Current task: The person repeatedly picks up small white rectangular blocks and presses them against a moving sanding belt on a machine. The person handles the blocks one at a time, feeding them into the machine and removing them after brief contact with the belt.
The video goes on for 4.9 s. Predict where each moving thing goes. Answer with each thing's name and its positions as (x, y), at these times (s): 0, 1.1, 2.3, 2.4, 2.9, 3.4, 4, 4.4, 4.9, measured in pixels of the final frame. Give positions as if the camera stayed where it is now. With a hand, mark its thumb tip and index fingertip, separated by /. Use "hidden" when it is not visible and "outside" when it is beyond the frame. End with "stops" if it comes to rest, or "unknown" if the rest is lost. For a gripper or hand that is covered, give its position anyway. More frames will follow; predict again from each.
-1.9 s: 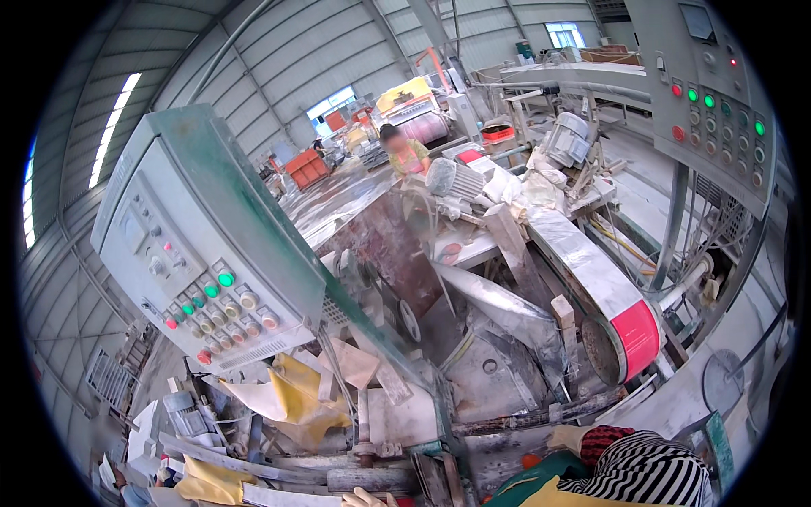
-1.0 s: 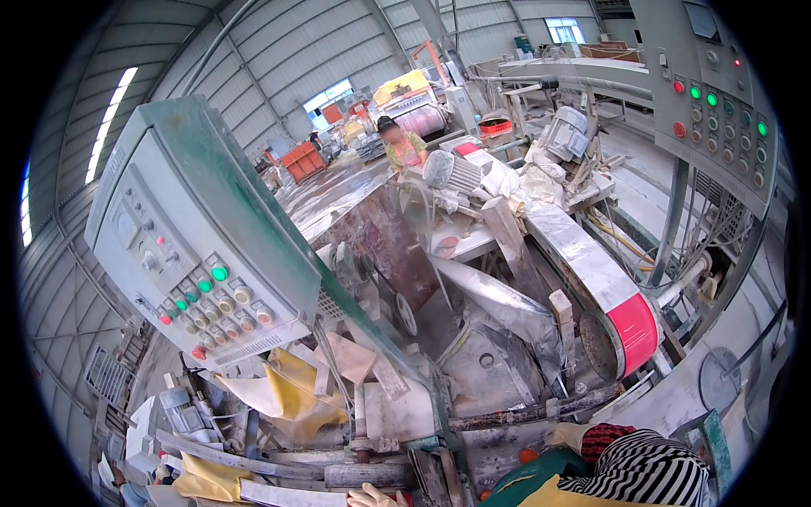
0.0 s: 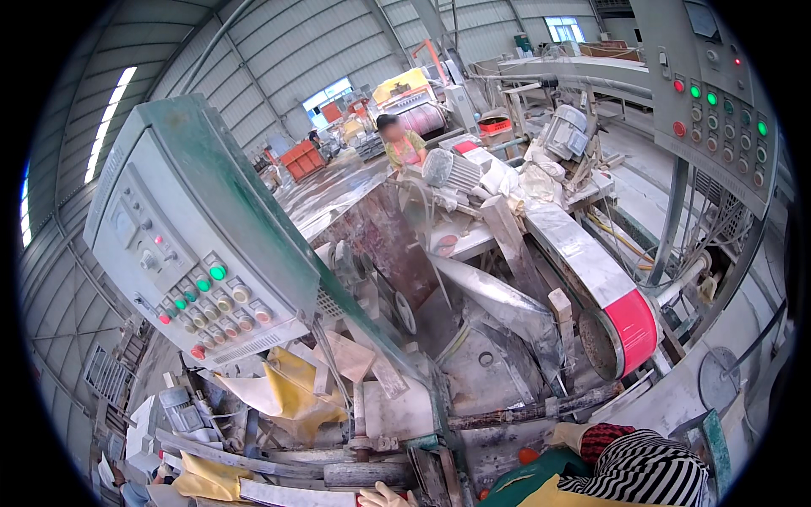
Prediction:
white rectangular stone block: hidden hidden (498, 389) (558, 343) (617, 300) (617, 298) (610, 288) stops
left hand: (410, 493)/(377, 484) (376, 489)/(342, 499) (440, 457)/(421, 437) (377, 473)/(349, 464) (360, 502)/(343, 492) (341, 497)/(333, 491) (336, 486)/(314, 488) (337, 486)/(312, 490) (395, 494)/(360, 488)
right hand: (542, 443)/(541, 439) (543, 448)/(539, 443) (501, 400)/(506, 376) (555, 357)/(570, 333) (611, 309)/(630, 299) (623, 306)/(626, 300) (537, 411)/(536, 401) (559, 416)/(556, 410) (501, 440)/(497, 437)

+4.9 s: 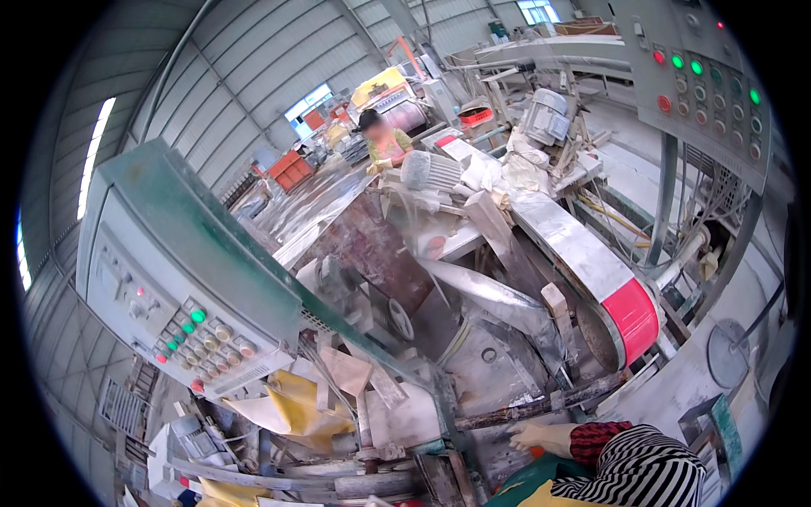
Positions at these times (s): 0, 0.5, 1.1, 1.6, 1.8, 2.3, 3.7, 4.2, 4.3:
white rectangular stone block: hidden (507, 405) (626, 291) (627, 291) (618, 284) stops
white rectangular stone block: hidden hidden hidden hidden hidden hidden hidden (496, 397) (538, 369)
left hand: (405, 501)/(370, 498) (496, 458)/(484, 432) outside/(356, 501) (377, 503)/(346, 501) (380, 501)/(350, 502) (369, 494)/(336, 499) (403, 498)/(371, 497) (505, 456)/(492, 425) (478, 459)/(465, 432)
right hand: (508, 439)/(504, 435) (501, 409)/(502, 397) (618, 303)/(636, 287) (613, 301)/(628, 291) (614, 306)/(630, 296) (592, 350)/(597, 337) (494, 440)/(487, 436) (503, 411)/(504, 390) (541, 380)/(550, 358)

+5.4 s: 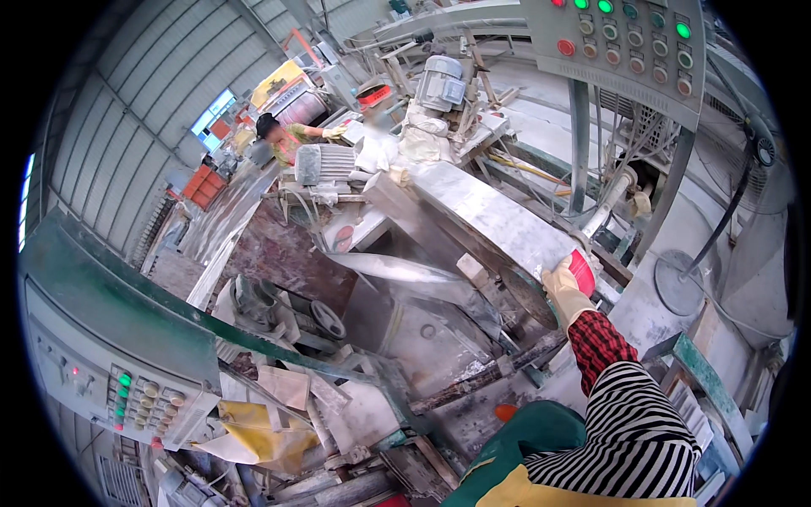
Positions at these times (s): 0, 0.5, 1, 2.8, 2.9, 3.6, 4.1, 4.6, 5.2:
white rectangular stone block: (553, 256) (528, 255) stops
left hand: (362, 506)/outside (350, 502)/outside (355, 501)/outside (375, 500)/(343, 506) (378, 500)/(345, 506) (386, 497)/(354, 502) (372, 496)/(345, 503) (341, 504)/outside outside
right hand: (546, 271)/(568, 259) (515, 320)/(513, 308) (525, 386)/(524, 374) (517, 402)/(514, 395) (517, 403)/(514, 394) (518, 405)/(514, 395) (519, 404)/(514, 394) (519, 403)/(512, 395) (515, 407)/(516, 405)

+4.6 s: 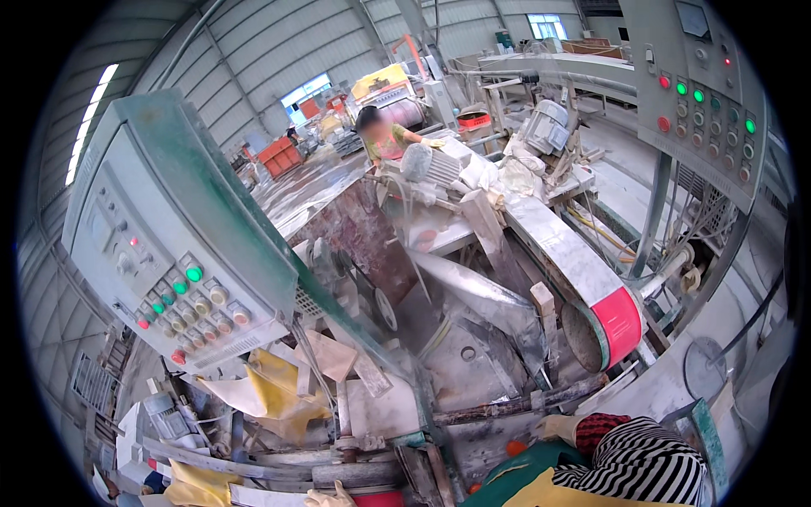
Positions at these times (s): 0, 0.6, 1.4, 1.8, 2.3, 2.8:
white rectangular stone block: hidden hidden (498, 376) (605, 304) stops
left hand: (341, 484)/(314, 495) (349, 500)/(328, 494) (440, 456)/(417, 435) (341, 500)/(314, 497) stops
right hand: (537, 440)/(531, 431) (531, 444)/(531, 443) (503, 385)/(507, 364) (599, 318)/(621, 300) (602, 313)/(618, 301) (593, 325)/(606, 310)

